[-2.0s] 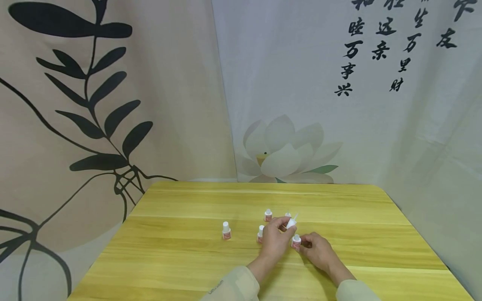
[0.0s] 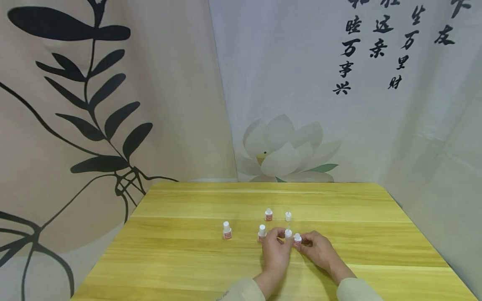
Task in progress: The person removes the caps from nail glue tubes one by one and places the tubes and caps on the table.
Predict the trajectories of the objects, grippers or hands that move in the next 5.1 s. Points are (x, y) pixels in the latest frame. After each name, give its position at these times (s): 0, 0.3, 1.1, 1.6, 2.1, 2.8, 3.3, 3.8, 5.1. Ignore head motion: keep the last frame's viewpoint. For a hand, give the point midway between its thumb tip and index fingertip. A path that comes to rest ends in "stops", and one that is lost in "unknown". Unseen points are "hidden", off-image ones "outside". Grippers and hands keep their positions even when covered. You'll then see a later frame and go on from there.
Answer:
left hand: (286, 235) (285, 238) (285, 239) (284, 241) (284, 244) (283, 244) (283, 243) (283, 243) (268, 214)
right hand: (291, 244) (290, 243) (290, 244) (291, 244) (291, 244) (291, 245) (291, 245) (293, 244) (294, 215)

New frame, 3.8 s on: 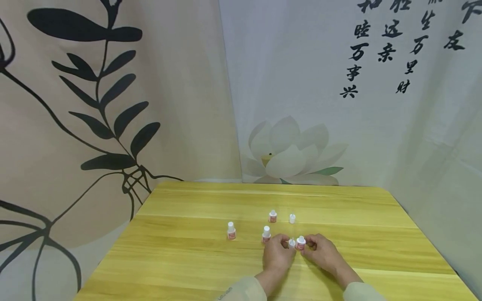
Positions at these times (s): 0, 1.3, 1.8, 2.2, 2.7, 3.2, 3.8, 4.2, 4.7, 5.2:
left hand: (287, 245) (273, 215) (266, 211) (262, 213) (261, 221) (260, 226) stops
right hand: (297, 246) (299, 217) (275, 221) (265, 231) (263, 243) (263, 240) (263, 237) (263, 237) stops

